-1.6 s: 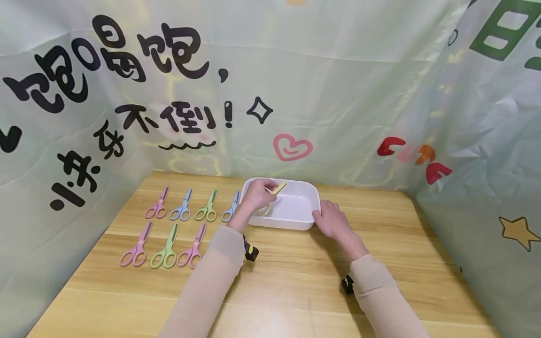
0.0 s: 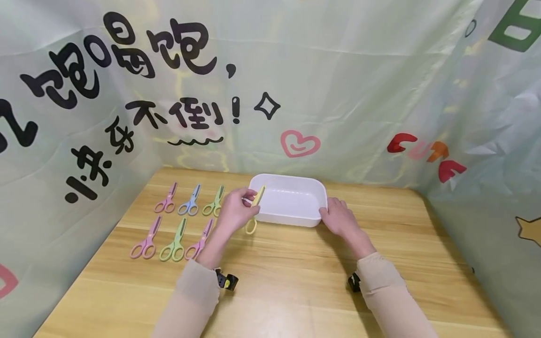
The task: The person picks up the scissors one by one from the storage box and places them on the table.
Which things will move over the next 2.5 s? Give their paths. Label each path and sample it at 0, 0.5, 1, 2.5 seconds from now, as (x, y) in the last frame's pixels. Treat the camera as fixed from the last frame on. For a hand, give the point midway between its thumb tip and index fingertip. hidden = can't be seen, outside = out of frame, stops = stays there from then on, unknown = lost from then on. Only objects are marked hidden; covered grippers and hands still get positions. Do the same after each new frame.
yellow scissors: (253, 210) (244, 224) (236, 242) (234, 248)
left hand: (262, 201) (251, 216) (242, 233) (241, 241)

